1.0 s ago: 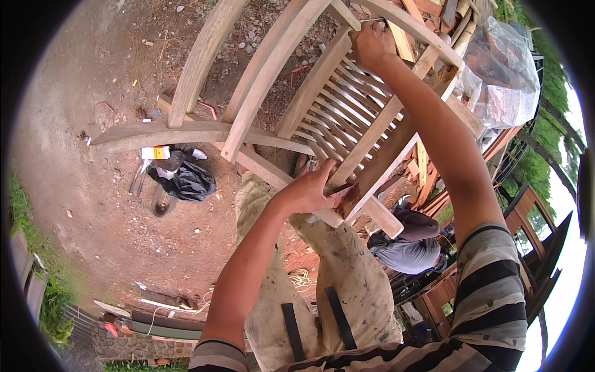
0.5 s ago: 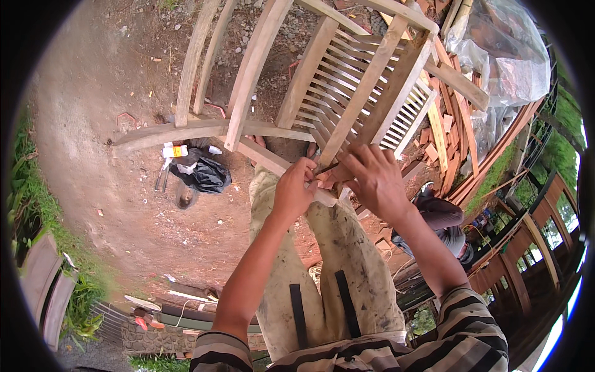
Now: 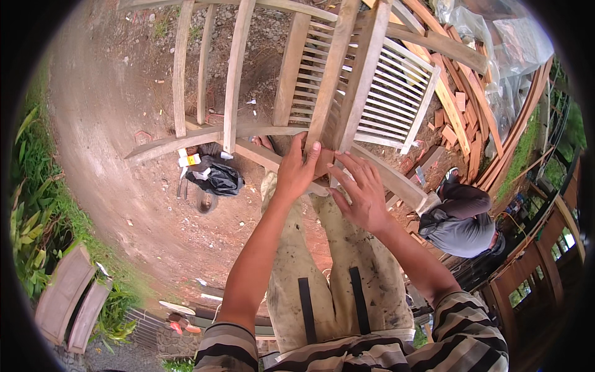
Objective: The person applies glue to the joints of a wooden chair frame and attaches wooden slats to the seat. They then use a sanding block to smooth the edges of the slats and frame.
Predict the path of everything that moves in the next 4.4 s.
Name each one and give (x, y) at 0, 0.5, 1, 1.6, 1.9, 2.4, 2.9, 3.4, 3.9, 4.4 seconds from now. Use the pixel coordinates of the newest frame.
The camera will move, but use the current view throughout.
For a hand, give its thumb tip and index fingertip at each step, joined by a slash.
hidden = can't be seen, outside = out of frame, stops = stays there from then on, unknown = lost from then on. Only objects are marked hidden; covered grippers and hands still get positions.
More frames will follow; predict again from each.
wooden slatted folding chair: (307, 84) (307, 77) (314, 85) (296, 91) (310, 81) (316, 78) (319, 89) (316, 90) (322, 91) (324, 94)
left hand: (318, 142)/(306, 136) (309, 137)/(289, 133) (302, 138)/(295, 133) (294, 140)/(288, 134) (292, 149)/(284, 143) (285, 172)/(292, 183) (310, 182)/(305, 185) (347, 178)/(327, 179) (349, 172)/(334, 175) (348, 167)/(340, 167)
right hand: (337, 189)/(334, 166) (404, 185)/(411, 179) (322, 184)/(315, 181) (315, 124)/(307, 120) (320, 132)/(314, 128) (323, 136)/(321, 129) (345, 204)/(341, 199) (354, 109)/(381, 95) (384, 118)/(407, 101) (386, 116)/(394, 92)

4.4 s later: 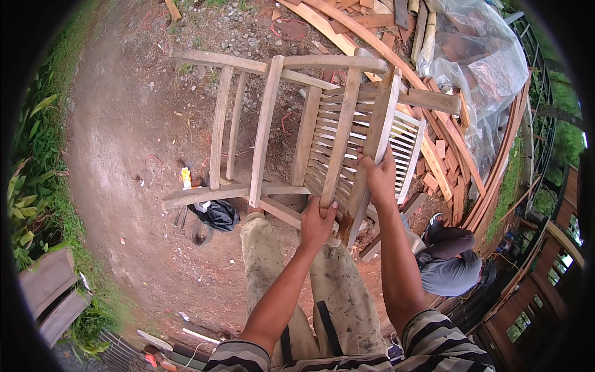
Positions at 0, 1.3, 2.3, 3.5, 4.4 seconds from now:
wooden slatted folding chair: (316, 139) (311, 140) (308, 140) (306, 152) (301, 137)
left hand: (333, 202)/(326, 202) (338, 209)/(331, 205) (337, 216)/(328, 211) (323, 216)/(315, 216) (296, 180)/(290, 180)
right hand: (364, 156)/(371, 137) (359, 150)/(365, 142) (363, 156)/(378, 143) (358, 148)/(374, 136) (342, 148)/(353, 141)

